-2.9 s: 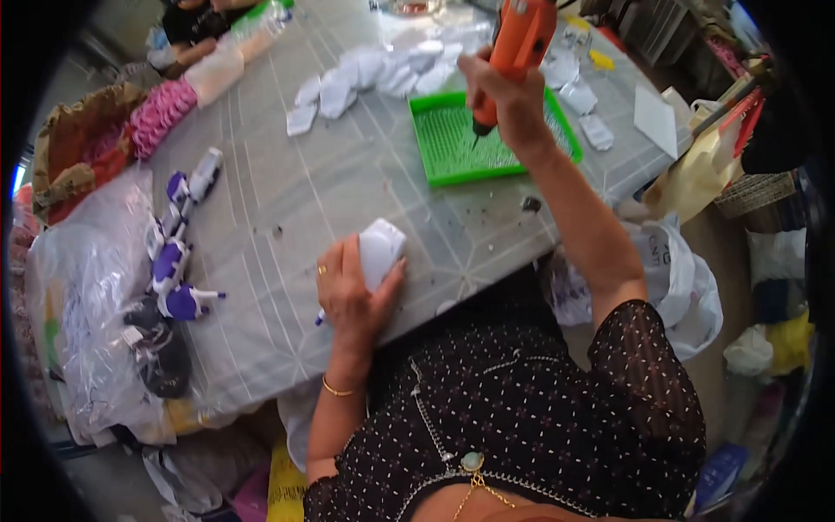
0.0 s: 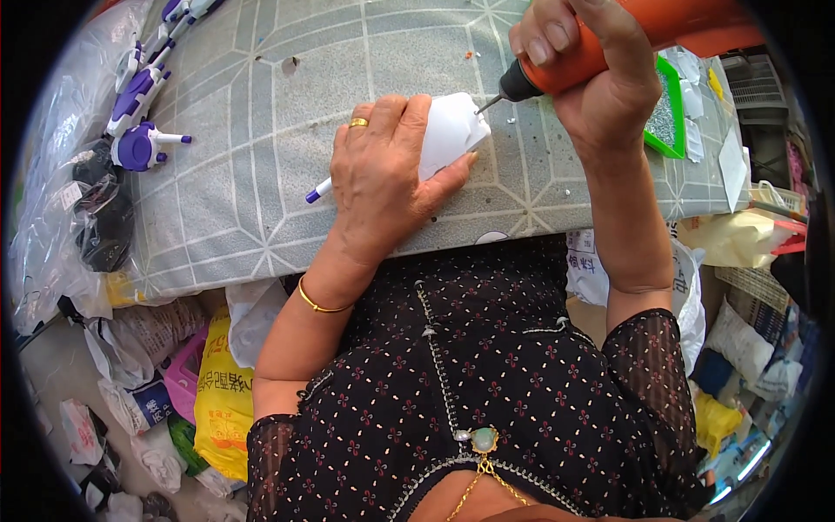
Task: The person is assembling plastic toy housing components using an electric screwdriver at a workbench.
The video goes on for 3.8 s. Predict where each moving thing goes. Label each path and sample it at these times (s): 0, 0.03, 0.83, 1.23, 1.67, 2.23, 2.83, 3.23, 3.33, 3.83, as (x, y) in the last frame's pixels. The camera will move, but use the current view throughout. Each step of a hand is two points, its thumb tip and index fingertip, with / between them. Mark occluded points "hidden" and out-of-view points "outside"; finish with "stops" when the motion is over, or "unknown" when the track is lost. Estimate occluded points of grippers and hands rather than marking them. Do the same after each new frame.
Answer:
orange electric screwdriver: (613, 43) (613, 43) (595, 40) (532, 32) (707, 9) hidden hidden hidden hidden hidden
white and purple toy walkie-talkie: (428, 141) (428, 141) (430, 140) (426, 137) (329, 149) (283, 314) hidden hidden hidden hidden
white and purple toy walkie-talkie: (137, 147) (137, 147) (137, 147) (137, 147) (137, 147) (137, 147) (240, 200) (325, 165) (334, 152) (349, 134)
left hand: (463, 160)/(427, 102) (463, 160)/(427, 102) (465, 161)/(430, 104) (461, 157)/(427, 103) (380, 167)/(333, 123) (285, 309)/(253, 302) (249, 230)/(195, 166) (263, 140)/(327, 112) (272, 129)/(339, 103) (279, 109)/(361, 85)
right hand: outside outside (484, 1)/(537, 27) outside outside (213, 125)/(223, 105) (234, 158)/(259, 140) (670, 294)/(667, 281) (758, 272)/(749, 282) outside

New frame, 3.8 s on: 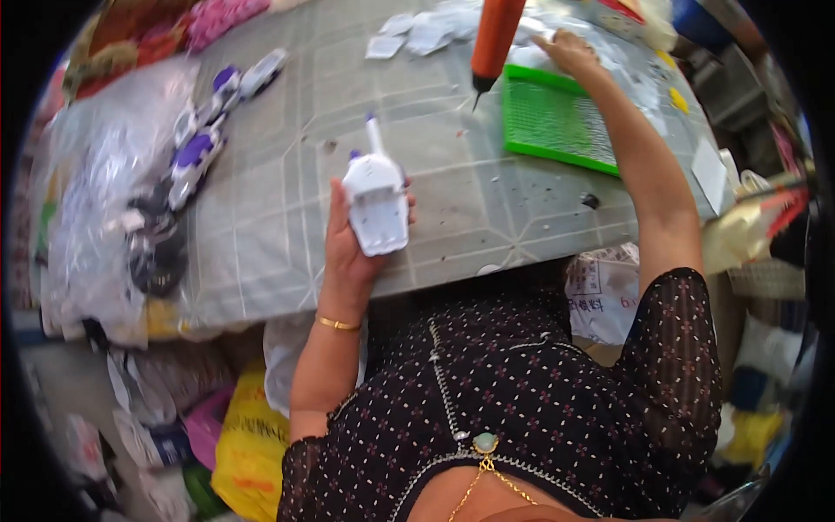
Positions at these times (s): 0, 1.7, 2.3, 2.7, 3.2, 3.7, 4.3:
orange electric screwdriver: (496, 34) (496, 34) (496, 34) (496, 34) (496, 34) (496, 34) (591, 69)
white and purple toy walkie-talkie: (377, 202) (391, 200) (389, 204) (375, 188) (418, 188) (423, 193) (420, 197)
white plastic battery cover: hidden (393, 225) (388, 228) (380, 206) (439, 185) stops
left hand: (327, 179)/(384, 163) (329, 194)/(377, 162) (330, 201)/(381, 166) (326, 187)/(363, 162) (431, 226)/(403, 193) (451, 210)/(433, 164) (449, 211)/(426, 165)
right hand: (537, 40)/(558, 40) (421, 262)/(387, 212) (413, 263)/(384, 215) (398, 238)/(377, 187) (461, 202)/(446, 173) (631, 117)/(655, 84) (538, 43)/(545, 44)

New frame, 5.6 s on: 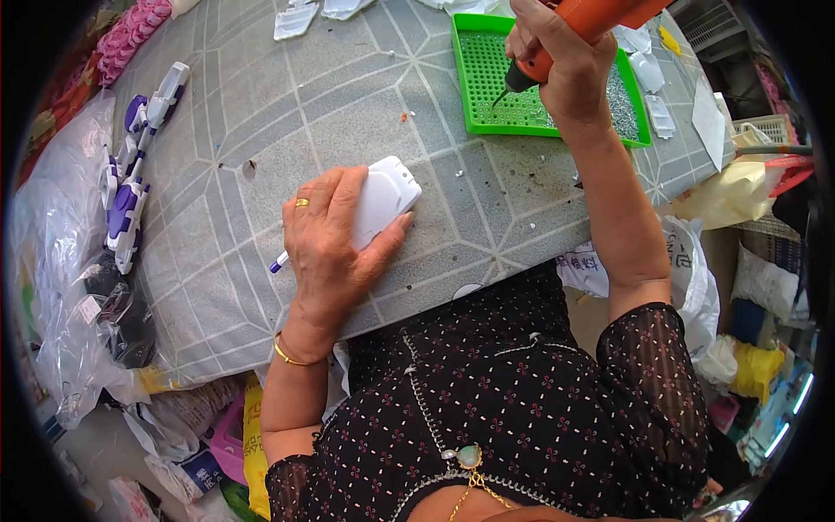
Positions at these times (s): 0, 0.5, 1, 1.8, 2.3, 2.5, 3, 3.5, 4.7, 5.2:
orange electric screwdriver: (581, 23) (590, 25) (564, 57) (442, 90) (440, 95) (422, 93) outside hidden hidden hidden
white and purple toy walkie-talkie: (367, 209) (366, 208) (368, 209) (367, 208) (368, 207) (370, 206) (366, 207) (262, 407) hidden hidden
white and purple toy walkie-talkie: (167, 95) (167, 95) (167, 95) (167, 95) (167, 95) (167, 95) (167, 95) (167, 95) (292, 225) (285, 211)
white plastic battery cover: (390, 191) (389, 189) (391, 189) (388, 189) (390, 190) (392, 190) (391, 189) (265, 392) hidden hidden
white plastic battery cover: hidden hidden hidden hidden hidden hidden hidden (219, 47) (299, 21) (247, 169)
left hand: (401, 221)/(366, 171) (401, 219)/(366, 168) (402, 220)/(369, 170) (401, 220)/(367, 171) (402, 219)/(368, 171) (403, 218)/(370, 170) (401, 221)/(364, 173) (280, 403)/(250, 387) (210, 265)/(250, 226) (205, 273)/(227, 218)
right hand: (518, 1)/outside (533, 0)/outside outside (387, 57)/(414, 35) (367, 81)/(411, 81) (358, 91)/(402, 92) (402, 31)/outside (245, 106)/(206, 91) (290, 36)/(288, 20) (264, 130)/(268, 118)

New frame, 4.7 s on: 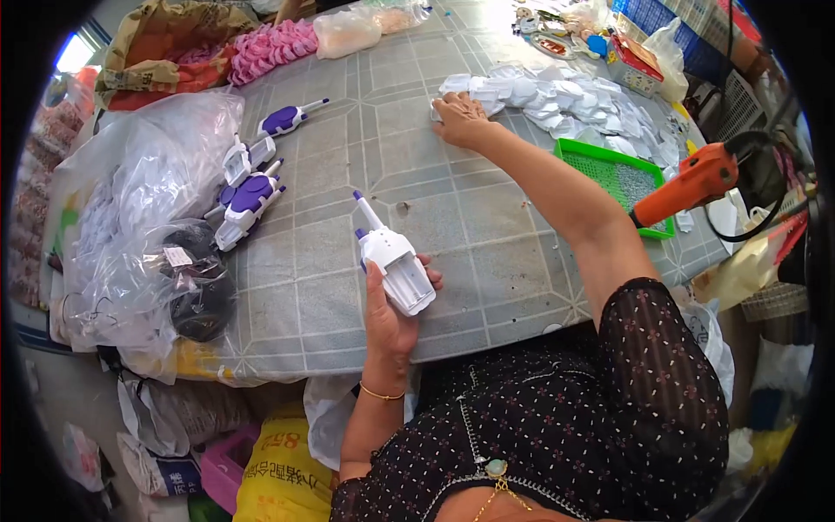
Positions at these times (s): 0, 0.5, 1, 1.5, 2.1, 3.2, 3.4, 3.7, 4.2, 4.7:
white and purple toy walkie-talkie: (397, 270) (393, 258) (438, 256) (453, 265) (451, 263) (464, 267) (470, 268) (470, 264) (479, 241) (470, 260)
white plastic battery cover: (444, 110) (424, 201) (473, 273) (481, 281) (488, 291) (494, 288) (498, 289) (496, 283) (518, 242) (523, 249)
left hand: (363, 261)/(402, 246) (367, 262)/(388, 233) (400, 259)/(442, 233) (428, 256)/(467, 236) (428, 256)/(470, 235) (429, 254)/(480, 234) (441, 254)/(481, 237) (447, 250)/(482, 233) (496, 294)/(505, 280) (516, 279)/(507, 233)
right hand: (436, 118)/(434, 105) (451, 179)/(445, 173) (491, 294)/(486, 269) (502, 308)/(496, 287) (498, 319)/(491, 285) (507, 317)/(498, 277) (511, 317)/(500, 279) (508, 313)/(497, 274) (521, 264)/(517, 226) (618, 176)/(645, 149)

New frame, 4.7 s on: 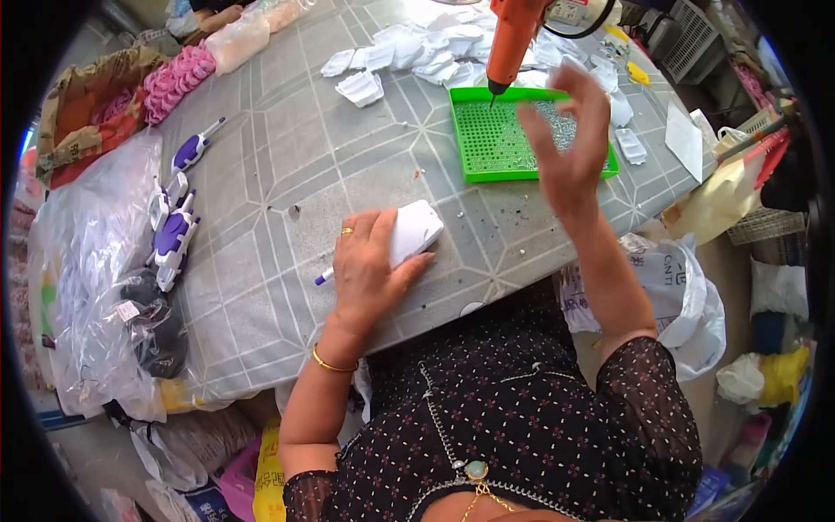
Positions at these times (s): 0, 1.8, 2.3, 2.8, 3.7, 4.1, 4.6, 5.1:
orange electric screwdriver: (514, 34) (503, 80) (511, 82) (459, 121) (426, 143) (409, 141) (391, 143) (179, 101)
white and purple toy walkie-talkie: (395, 239) (405, 236) (404, 234) (406, 235) (405, 233) (406, 234) (391, 228) (299, 421)
white plastic battery cover: (416, 227) (421, 222) (421, 219) (422, 219) (421, 219) (423, 220) (412, 213) (304, 407)
left hand: (423, 259)/(397, 212) (432, 251)/(399, 204) (432, 248)/(398, 201) (430, 243)/(402, 203) (429, 243)/(399, 203) (432, 244)/(401, 204) (420, 241)/(388, 201) (318, 415)/(291, 402)
right hand: (513, 115)/(546, 74) (491, 76)/(494, 49) (488, 69)/(499, 52) (494, 81)/(465, 37) (422, 123)/(435, 99) (417, 130)/(447, 136) (459, 111)/(444, 86) (326, 140)/(312, 104)

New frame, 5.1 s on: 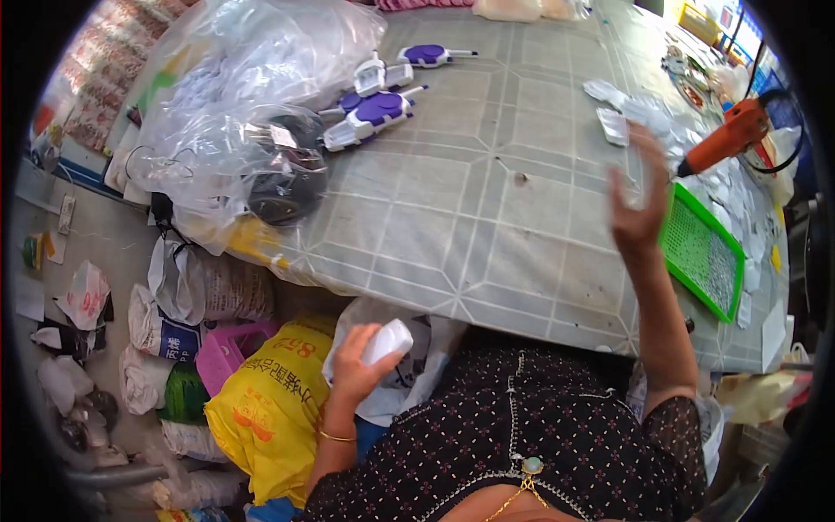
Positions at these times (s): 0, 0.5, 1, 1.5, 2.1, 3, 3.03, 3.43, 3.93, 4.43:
white and purple toy walkie-talkie: (378, 348) (392, 338) hidden hidden hidden hidden hidden hidden hidden hidden
white and purple toy walkie-talkie: (370, 117) (372, 120) (483, 253) (516, 247) (529, 236) (531, 233) (532, 233) (527, 229) (536, 243) (536, 243)
white plastic battery cover: hidden hidden hidden hidden (616, 125) (622, 158) (623, 159) (544, 236) (544, 261) (544, 259)
left hand: (401, 355)/(382, 328) (415, 353)/(402, 330) (491, 270)/(486, 213) (484, 214)/(526, 215) (494, 208)/(533, 205) (492, 206)/(535, 203) (491, 206)/(533, 201) (486, 205)/(524, 193) (499, 210)/(539, 202) (508, 218)/(541, 206)
right hand: (617, 162)/(634, 135) (431, 112)/(425, 107) (533, 245)/(534, 241) (608, 122)/(613, 117) (585, 153)/(587, 127) (618, 163)/(626, 131) (617, 165)/(623, 132) (546, 247)/(544, 216) (553, 291)/(549, 252) (549, 297)/(543, 257)

